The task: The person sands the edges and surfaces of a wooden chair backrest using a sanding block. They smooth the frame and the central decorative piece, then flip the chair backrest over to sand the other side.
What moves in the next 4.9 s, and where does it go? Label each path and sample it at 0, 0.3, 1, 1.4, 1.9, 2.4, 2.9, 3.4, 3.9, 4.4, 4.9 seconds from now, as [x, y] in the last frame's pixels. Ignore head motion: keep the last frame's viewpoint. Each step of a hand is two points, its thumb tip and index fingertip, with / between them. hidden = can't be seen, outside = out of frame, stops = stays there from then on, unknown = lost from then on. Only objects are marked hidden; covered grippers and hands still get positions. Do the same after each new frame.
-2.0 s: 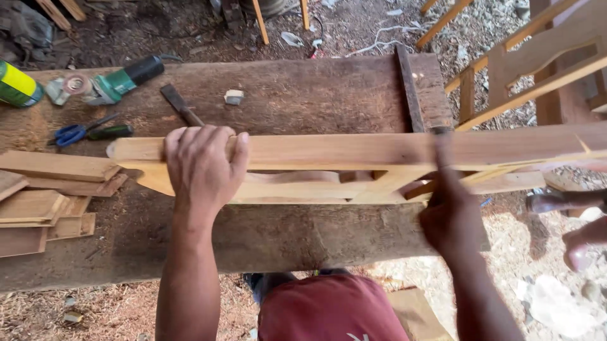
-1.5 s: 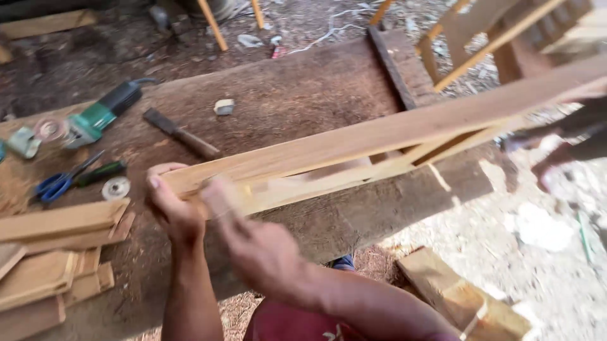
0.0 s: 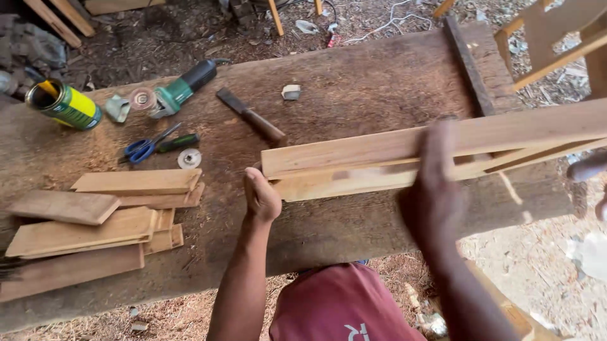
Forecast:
wooden chair backrest: [465, 156] [462, 158] [447, 156] [429, 161] [431, 154] [460, 163] [488, 161] [486, 159] [523, 156] [482, 149] [446, 159]
small dark sanding block: [440, 137] [251, 196] [365, 216] [364, 214] [268, 163] [271, 144] [472, 229] [477, 263] outside [595, 148] hidden
left hand: [260, 167]/[284, 167] [274, 170]/[270, 163] [282, 179]/[281, 159] [277, 187]/[250, 148] [279, 171]/[271, 142] [277, 163]/[277, 139] [289, 176]/[268, 136] [379, 167]/[339, 136] [479, 149]/[443, 111] [432, 156]/[405, 119] [410, 173]/[372, 175]
right hand: [419, 192]/[427, 126] [274, 239]/[236, 203] [366, 261]/[366, 210] [364, 260]/[355, 218] [280, 208]/[261, 160] [276, 192]/[260, 144] [440, 275]/[473, 227] [473, 301]/[478, 255] [585, 267]/outside [606, 155]/[599, 123] [560, 139]/[547, 130]

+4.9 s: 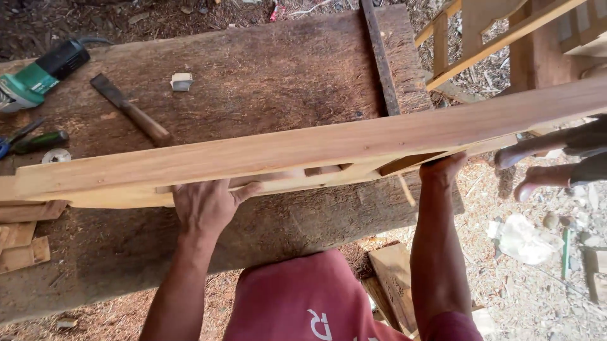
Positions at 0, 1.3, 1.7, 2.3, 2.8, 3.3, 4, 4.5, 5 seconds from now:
wooden chair backrest: [327, 163] [320, 197] [322, 199] [321, 201] [318, 198] [330, 205] [383, 228] [341, 222] [334, 208]
small dark sanding block: hidden [409, 279] [402, 284] [405, 277] [412, 266] [419, 274] [391, 277] [387, 294] [384, 309]
left hand: [260, 187]/[219, 190] [322, 151]/[286, 150] [300, 154]/[280, 140] [290, 169]/[289, 187] [282, 160]/[278, 173] [279, 163]/[278, 182] [382, 239]/[356, 232] [336, 194]/[337, 198] [315, 149]/[308, 161]
right hand: [452, 140]/[443, 129] [408, 271]/[414, 273] [403, 276]/[410, 263] [409, 276]/[416, 262] [412, 271]/[421, 248] [426, 260]/[424, 252] [398, 272]/[398, 259] [381, 300]/[374, 287] [383, 301]/[378, 297]

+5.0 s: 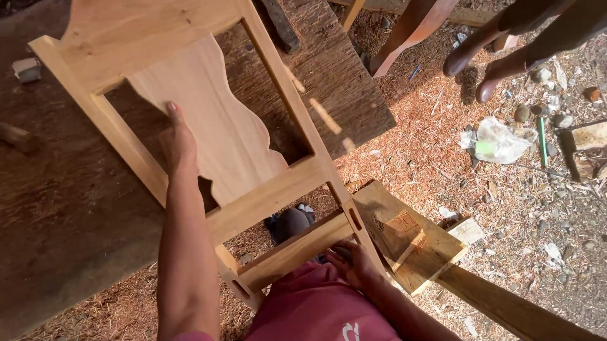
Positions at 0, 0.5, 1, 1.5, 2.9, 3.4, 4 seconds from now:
small dark sanding block: [342, 253] [308, 149] [307, 152] [307, 154] [303, 147] [318, 151] [321, 153]
left hand: [170, 102]/[188, 121] [182, 98]/[201, 128] [197, 105]/[208, 139] [196, 129]/[203, 153] [195, 130]/[203, 152] [294, 150]/[291, 132] [308, 155]/[312, 157]
right hand: [340, 245]/[335, 242] [338, 187]/[303, 159] [333, 176]/[297, 152] [337, 181]/[301, 151] [336, 159]/[301, 151] [343, 154]/[310, 150] [353, 165]/[309, 151]

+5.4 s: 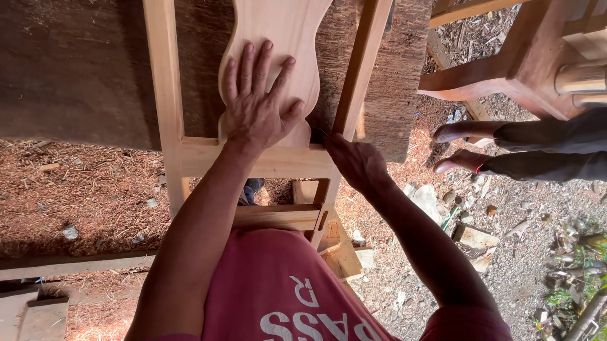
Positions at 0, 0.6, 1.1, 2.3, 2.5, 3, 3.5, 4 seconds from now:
small dark sanding block: [322, 136] [324, 140] [332, 146] [322, 139] [322, 140] [328, 141] stops
left hand: [300, 104]/[292, 58] [301, 103]/[293, 59] [301, 103]/[293, 58] [308, 111]/[312, 92] [292, 92]/[280, 52] stops
right hand: [353, 154]/[325, 139] [347, 149]/[321, 136] [362, 165]/[325, 149] [352, 176]/[322, 145] [347, 174]/[325, 150] [347, 163]/[323, 143] [352, 180]/[325, 145] [345, 174]/[324, 146]

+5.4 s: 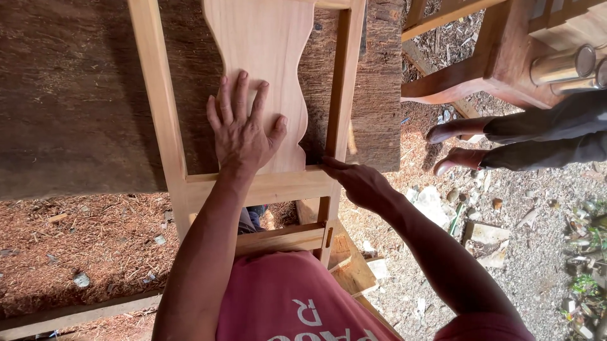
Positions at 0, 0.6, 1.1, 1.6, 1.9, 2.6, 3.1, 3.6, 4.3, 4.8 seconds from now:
small dark sanding block: [327, 164] [332, 168] [326, 157] [341, 174] [335, 167] [333, 179] [330, 230] [332, 213] [323, 156] [323, 164]
left hand: [282, 118]/[266, 84] [281, 119]/[264, 83] [280, 120]/[264, 83] [282, 121]/[267, 83] [281, 120]/[267, 82] [282, 128]/[267, 89] [318, 221]/[317, 206] [313, 204]/[309, 187] [184, 137]/[186, 102] [184, 136]/[189, 110]
right hand: [356, 187]/[327, 174] [355, 189]/[328, 171] [338, 178]/[324, 163] [356, 188]/[342, 176] [352, 187]/[331, 170] [345, 209]/[332, 181] [334, 249]/[330, 222] [358, 261]/[320, 208] [335, 191]/[321, 150] [334, 196]/[319, 152]

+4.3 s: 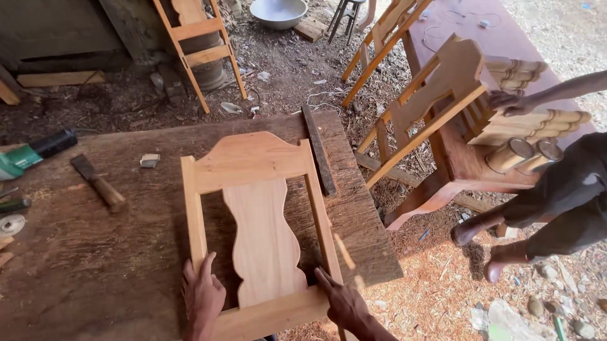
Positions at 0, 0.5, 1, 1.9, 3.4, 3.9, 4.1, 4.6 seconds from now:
wooden chair backrest: [268, 270] [270, 279] [270, 273] [263, 276] [259, 279] [263, 275] stops
small dark sanding block: [321, 274] [321, 280] [325, 285] [309, 277] [311, 281] [327, 266] [312, 290] [320, 281]
right hand: [340, 304]/[317, 268] [338, 309]/[315, 270] [338, 320]/[319, 275] [300, 316]/[310, 277] [304, 314]/[310, 274] [336, 302]/[323, 263] [321, 320]/[311, 279] [324, 310]/[319, 273]

